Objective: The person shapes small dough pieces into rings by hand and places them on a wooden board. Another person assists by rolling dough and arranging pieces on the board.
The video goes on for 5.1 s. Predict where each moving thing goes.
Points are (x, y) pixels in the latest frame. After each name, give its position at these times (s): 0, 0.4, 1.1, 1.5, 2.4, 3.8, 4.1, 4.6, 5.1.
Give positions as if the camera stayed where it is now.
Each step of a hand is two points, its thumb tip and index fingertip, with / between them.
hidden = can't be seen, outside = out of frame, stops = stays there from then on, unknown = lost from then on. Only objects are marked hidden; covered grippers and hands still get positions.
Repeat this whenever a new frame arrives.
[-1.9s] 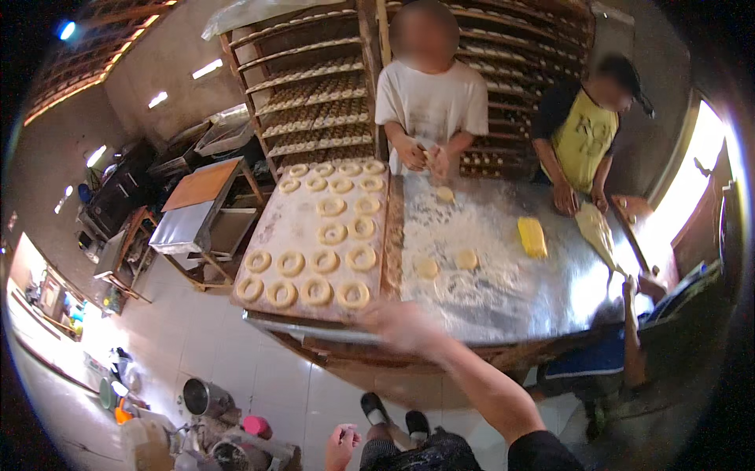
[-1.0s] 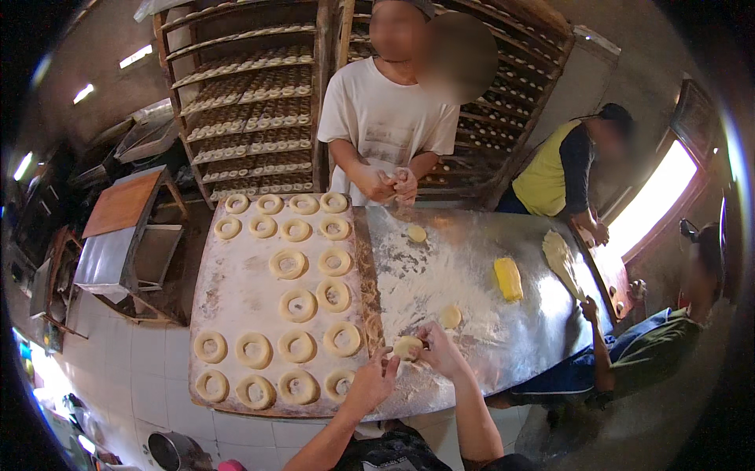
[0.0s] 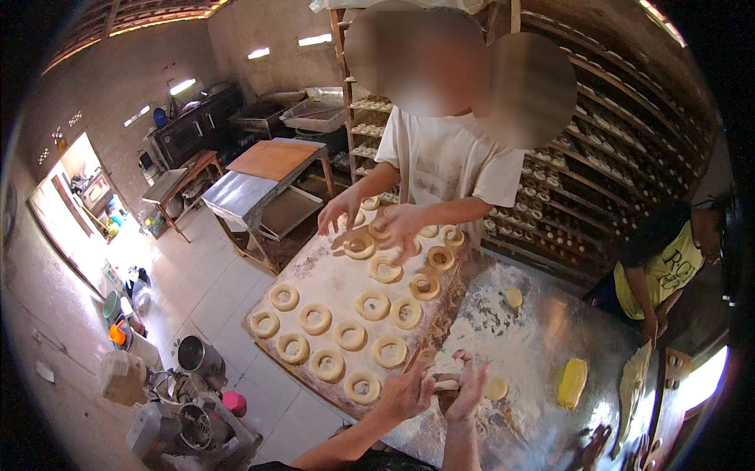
dough piece: (446, 384) (396, 360) (354, 301) (337, 285) stops
dough piece: (495, 387) (495, 387) (495, 387) (495, 387) (495, 390) (328, 302) (279, 254) (277, 241) (284, 241)
left hand: (432, 375)/(429, 360) (383, 340)/(382, 341) (340, 283)/(343, 286) (343, 256)/(332, 243) (440, 360)/(444, 351) (356, 303)/(358, 302) (322, 273)/(325, 273) (318, 255)/(318, 257) (321, 274)/(312, 253)
right hand: (486, 369)/(451, 358) (398, 352)/(395, 327) (348, 284)/(352, 274) (362, 265)/(393, 248) (497, 391)/(509, 391) (381, 308)/(369, 299) (351, 266)/(339, 260) (332, 244)/(332, 245) (324, 265)/(334, 241)

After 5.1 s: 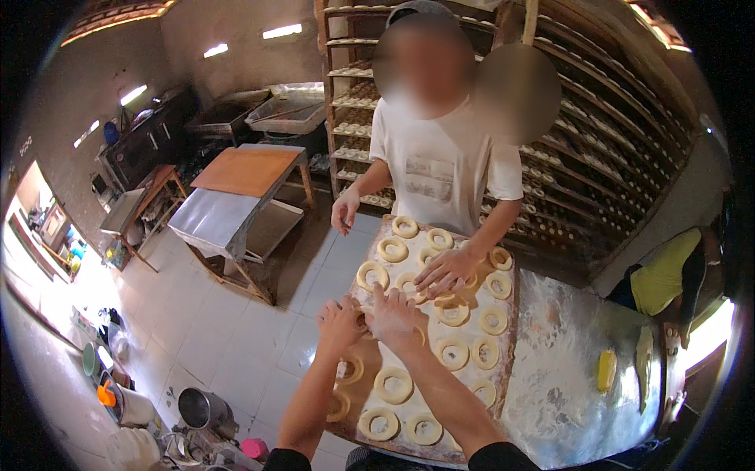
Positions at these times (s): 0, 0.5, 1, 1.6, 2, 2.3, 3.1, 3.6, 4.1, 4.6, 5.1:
dough piece: (360, 318) (381, 322) (446, 334) (446, 334) (446, 334) (446, 334) hidden hidden hidden hidden hidden
dough piece: hidden hidden hidden hidden hidden (453, 435) (537, 408) (556, 409) stops
dough piece: hidden hidden hidden hidden hidden (391, 420) (485, 421) (521, 416) (537, 415) stops
dough piece: hidden hidden hidden hidden hidden (477, 412) (477, 412) (470, 404) (496, 411) (558, 378) (558, 378)
dough piece: hidden hidden hidden hidden hidden hidden (431, 382) (431, 382) (482, 388) (526, 372) (526, 372)
left hand: (368, 324)/(348, 299) (361, 324)/(342, 295) (460, 344)/(466, 318) (357, 359)/(349, 345) (243, 432)/(246, 431) (370, 450)/(363, 443) (489, 425)/(490, 417) (476, 401)/(472, 390) (482, 394)/(481, 383) (421, 401)/(417, 386) (381, 425)/(376, 415)
right hand: (370, 313)/(379, 283) (414, 327)/(429, 302) (480, 353)/(508, 332) (541, 410)/(556, 396) (555, 425)/(554, 425) (504, 445)/(504, 438) (536, 410)/(540, 396) (524, 400)/(529, 387) (498, 412)/(503, 396) (488, 403)/(486, 387) (407, 380)/(415, 361)

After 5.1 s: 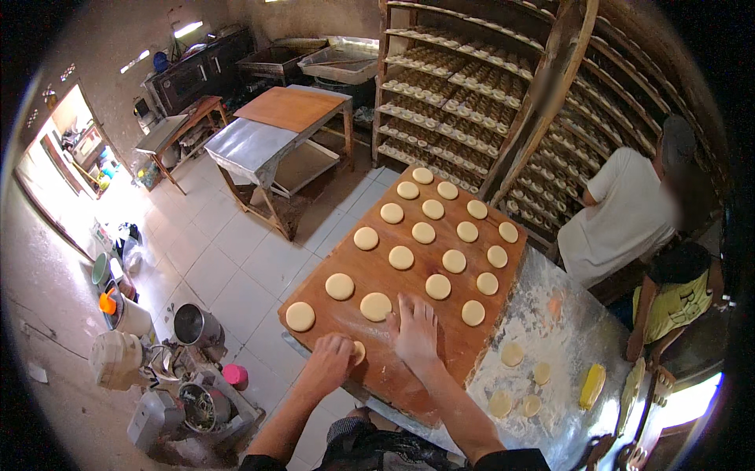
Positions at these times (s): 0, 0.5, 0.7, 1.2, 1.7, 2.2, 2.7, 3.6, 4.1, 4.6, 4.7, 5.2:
dough piece: (375, 306) (492, 338) (548, 348) (557, 355) stops
dough piece: (354, 351) (455, 371) (498, 389) (493, 380) stops
dough piece: (340, 286) (340, 286) (340, 286) (340, 286) (409, 330) (472, 360) (522, 380) stops
dough piece: (300, 316) (300, 316) (300, 316) (321, 320) (344, 325) (515, 382) (501, 403) (501, 403) (501, 403) (501, 403) (501, 403) (490, 396)
left hand: (353, 360)/(351, 348) (447, 379)/(454, 366) (500, 391)/(507, 383) (314, 307)/(301, 298) (354, 326)/(350, 318) (517, 386)/(525, 376) (418, 404)/(425, 399) (377, 388)/(390, 370) (358, 348)/(361, 335) (391, 394)/(403, 379) (400, 442)/(416, 423) (468, 411)/(463, 406)
right hand: (391, 320)/(404, 302) (492, 347)/(500, 332) (551, 349)/(555, 342) (397, 316)/(397, 312) (405, 341)/(414, 321) (556, 384)/(567, 376) (609, 365)/(603, 371) (459, 403)/(456, 395) (321, 425)/(314, 402) (416, 417)/(417, 408) (492, 412)/(494, 407) (481, 404)/(492, 395)

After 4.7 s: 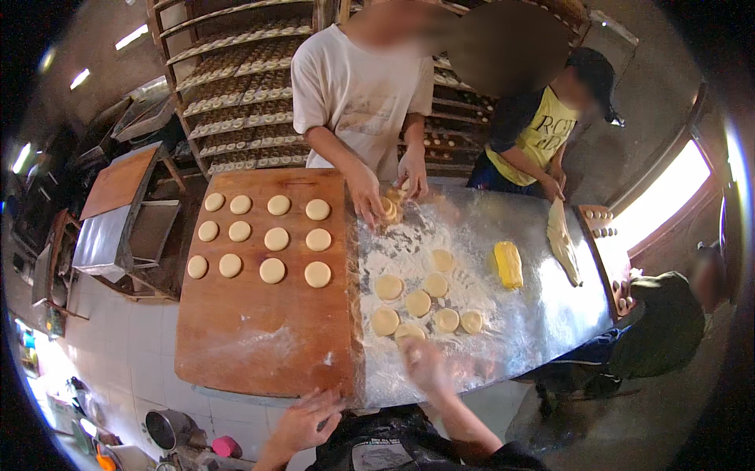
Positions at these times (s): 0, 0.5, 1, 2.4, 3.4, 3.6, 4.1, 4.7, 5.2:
dough piece: (385, 320) (385, 320) (385, 320) (385, 320) (385, 320) (385, 320) (389, 330) (421, 330) (419, 336)
dough piece: (408, 336) (399, 335) (432, 350) (328, 386) (322, 368) (322, 367) (315, 368) stops
left hand: (339, 424)/(340, 400) (382, 362)/(376, 359) (437, 356)/(424, 352) (329, 378)/(329, 374) (315, 363)/(301, 330) (314, 362)/(301, 329) (378, 338)/(367, 332) (413, 332)/(409, 316) (400, 331)/(391, 321)
right hand: (406, 350)/(405, 343) (395, 346)/(400, 332) (438, 355)/(435, 331) (357, 384)/(335, 367) (331, 360)/(343, 324) (344, 353)/(358, 326) (389, 331)/(399, 313) (417, 327)/(417, 298) (409, 323)/(389, 306)

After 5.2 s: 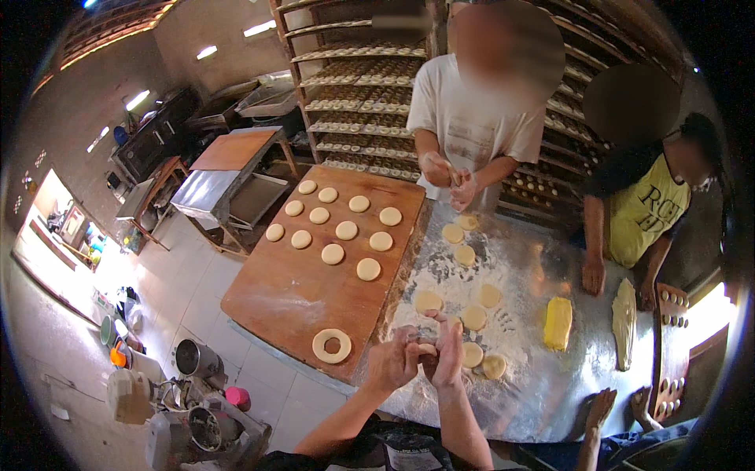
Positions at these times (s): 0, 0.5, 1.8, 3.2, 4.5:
dough piece: (428, 303) (428, 303) (432, 306) (409, 338) (304, 305)
dough piece: (425, 350) (368, 318) (356, 300) stops
left hand: (412, 340)/(410, 329) (368, 310)/(369, 309) (354, 295)/(349, 270) (407, 335)/(405, 329) (304, 300)/(304, 289)
right hand: (423, 336)/(415, 316) (383, 314)/(383, 289) (432, 303)/(449, 295) (434, 319)/(416, 311) (304, 294)/(320, 289)

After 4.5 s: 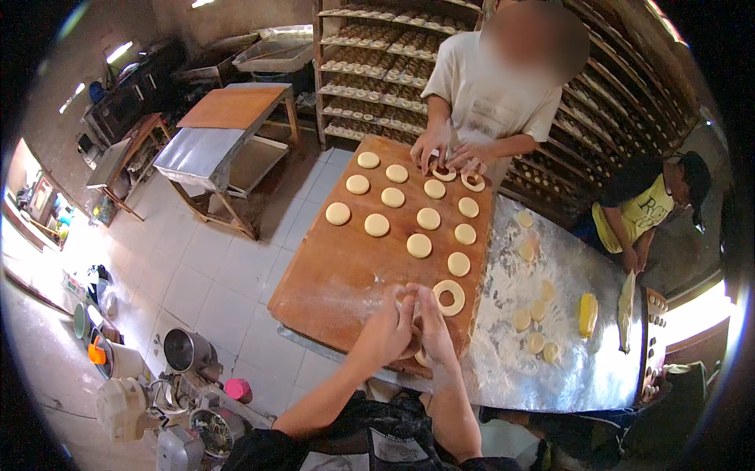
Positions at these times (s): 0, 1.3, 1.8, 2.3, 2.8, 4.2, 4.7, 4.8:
dough piece: (415, 312) (391, 335) stops
dough piece: (521, 319) (521, 319) (522, 319) (539, 346) (497, 336) (435, 284) (408, 286) (408, 286)
left hand: (407, 304)/(399, 289) (420, 324)/(435, 310) (485, 339)/(492, 326) (532, 356)/(526, 342) (481, 338)/(482, 313) (428, 281)/(423, 277) (400, 266)/(386, 245) (397, 280)/(385, 255)
right hand: (416, 299)/(414, 288) (450, 332)/(446, 314) (514, 316)/(519, 308) (529, 347)/(540, 328) (507, 336)/(497, 317) (460, 283)/(441, 260) (425, 271)/(456, 248) (416, 286)/(442, 253)

